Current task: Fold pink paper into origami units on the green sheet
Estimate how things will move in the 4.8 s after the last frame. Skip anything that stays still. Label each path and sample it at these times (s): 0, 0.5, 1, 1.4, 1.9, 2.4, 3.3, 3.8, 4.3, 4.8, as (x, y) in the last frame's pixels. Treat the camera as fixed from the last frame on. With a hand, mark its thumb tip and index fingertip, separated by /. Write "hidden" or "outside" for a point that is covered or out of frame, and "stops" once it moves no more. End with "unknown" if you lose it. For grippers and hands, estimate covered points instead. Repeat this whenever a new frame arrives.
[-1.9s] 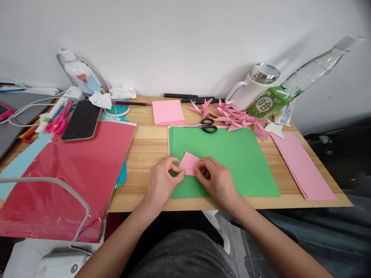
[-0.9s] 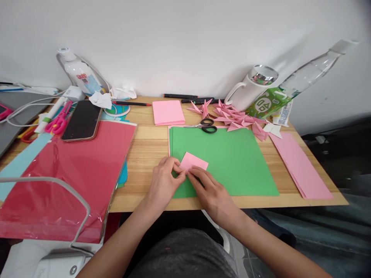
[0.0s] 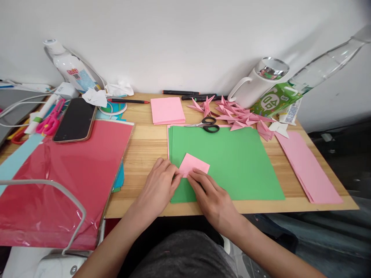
left hand: (180, 174)/(179, 179) (175, 170)/(176, 177) (181, 172)/(178, 179) (175, 173)/(175, 178) (164, 165)/(171, 163) (181, 199)/(187, 184) (190, 194)/(193, 179) (193, 191)/(192, 178) (198, 197)/(195, 179) (194, 191)/(191, 174)
right hand: (199, 191)/(185, 177) (201, 192)/(184, 177) (200, 191)/(184, 176) (199, 192)/(185, 175) (199, 192)/(184, 175) (195, 192)/(185, 177) (204, 189)/(189, 176) (201, 189)/(196, 184) (215, 176)/(207, 170) (201, 161)/(197, 158)

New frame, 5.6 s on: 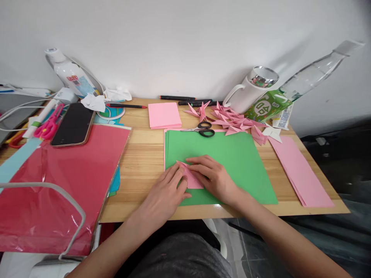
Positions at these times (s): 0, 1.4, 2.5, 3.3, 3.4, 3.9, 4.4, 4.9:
left hand: (191, 195)/(186, 182) (189, 193)/(184, 181) (190, 191)/(191, 177) (189, 190)/(190, 178) (190, 190)/(189, 178) (189, 190)/(190, 178) stops
right hand: (194, 172)/(186, 169) (201, 184)/(192, 167) (205, 185)/(197, 167) (208, 179)/(200, 164) (207, 174)/(200, 165) (204, 173)/(201, 173) (206, 174)/(198, 173) (208, 186)/(194, 173)

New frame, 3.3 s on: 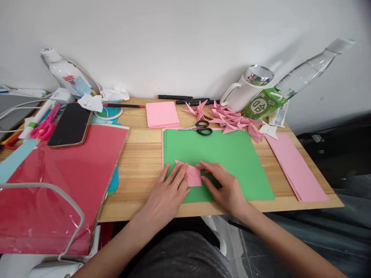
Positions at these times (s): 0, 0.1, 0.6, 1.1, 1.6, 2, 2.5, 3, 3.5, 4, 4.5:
left hand: (187, 188)/(188, 176) (188, 188)/(188, 176) (188, 188)/(188, 176) (187, 188)/(188, 175) (188, 189)/(190, 175) (188, 188)/(190, 174) (188, 189)/(189, 176) (186, 186)/(189, 177) (186, 188)/(188, 177) (191, 184)/(186, 167) (192, 190)/(184, 171)
right hand: (205, 177)/(198, 162) (204, 172)/(198, 163) (202, 171)/(199, 171) (203, 172)/(196, 171) (205, 183)/(191, 171) (206, 183)/(191, 171) (204, 187)/(188, 176) (201, 189)/(187, 177) (199, 189)/(187, 177) (198, 188)/(186, 179) (193, 172)/(185, 168)

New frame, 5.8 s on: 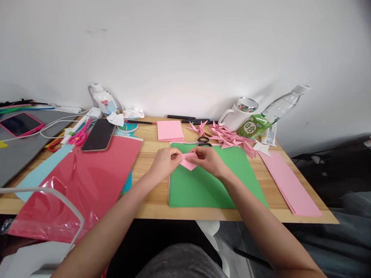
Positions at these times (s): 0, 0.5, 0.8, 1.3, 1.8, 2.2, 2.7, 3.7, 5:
folded pink origami paper: (188, 161) (187, 146) (183, 150) (184, 153) (177, 151) (174, 152) (175, 151) (173, 150) (173, 155)
left hand: (179, 158)/(181, 163) (169, 147)/(171, 153) (180, 156)/(176, 157) (180, 159)/(183, 158) (181, 157)/(179, 155) (175, 146)/(170, 143) (175, 149)/(175, 144) (175, 147)/(174, 144) (177, 148)/(176, 150)
right hand: (186, 161)/(189, 160) (186, 146)/(191, 146) (182, 149)/(184, 150) (183, 153)/(184, 147) (182, 152)/(183, 139) (178, 148)/(180, 147) (177, 148)/(176, 144) (176, 147)/(177, 148) (176, 148)/(177, 151)

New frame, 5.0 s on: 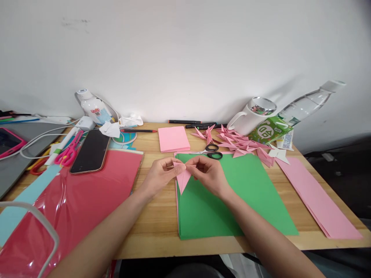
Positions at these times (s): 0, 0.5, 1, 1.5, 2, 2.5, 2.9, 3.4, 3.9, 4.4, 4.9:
folded pink origami paper: (183, 175) (179, 171) (179, 170) (180, 167) (178, 163) (178, 163) (182, 168) (187, 178) (188, 174) (186, 167) (185, 161)
left hand: (187, 167)/(185, 167) (185, 162)/(182, 166) (186, 163)/(184, 167) (186, 161)/(187, 166) (182, 158)/(182, 166) (182, 160)/(178, 167) (188, 165)/(183, 171) (196, 178)/(186, 182) (195, 176)/(187, 183) (189, 167)/(183, 171) (179, 154)/(185, 159)
right hand: (185, 166)/(187, 169) (187, 168)/(187, 164) (188, 165)/(188, 165) (188, 161)/(190, 167) (188, 164)/(187, 161) (188, 163)/(187, 166) (187, 165)/(188, 170) (187, 164)/(192, 172) (194, 157)/(191, 171) (188, 161)/(189, 165) (189, 163)/(192, 155)

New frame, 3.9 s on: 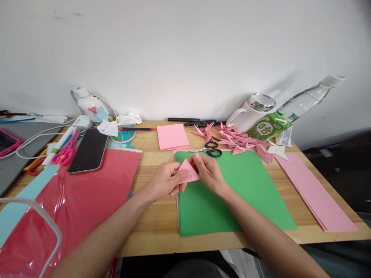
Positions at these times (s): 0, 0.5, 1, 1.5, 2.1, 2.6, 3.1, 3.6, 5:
folded pink origami paper: (187, 172) (185, 165) (184, 158) (180, 158) (181, 158) (181, 159) (177, 164) (175, 163) (181, 155)
left hand: (194, 174)/(186, 181) (188, 164)/(182, 169) (178, 152)/(184, 157) (182, 160)/(179, 167) (184, 161)/(181, 171) (185, 163)/(183, 170) (183, 161)/(180, 168) (178, 159)/(179, 165) (185, 161)/(179, 172)
right hand: (193, 155)/(190, 169) (188, 158)/(188, 163) (189, 161)/(192, 153) (185, 163)/(187, 161) (183, 165)/(187, 166) (183, 163)/(188, 168) (188, 160)/(186, 173) (188, 163)/(184, 164) (187, 162)/(190, 162)

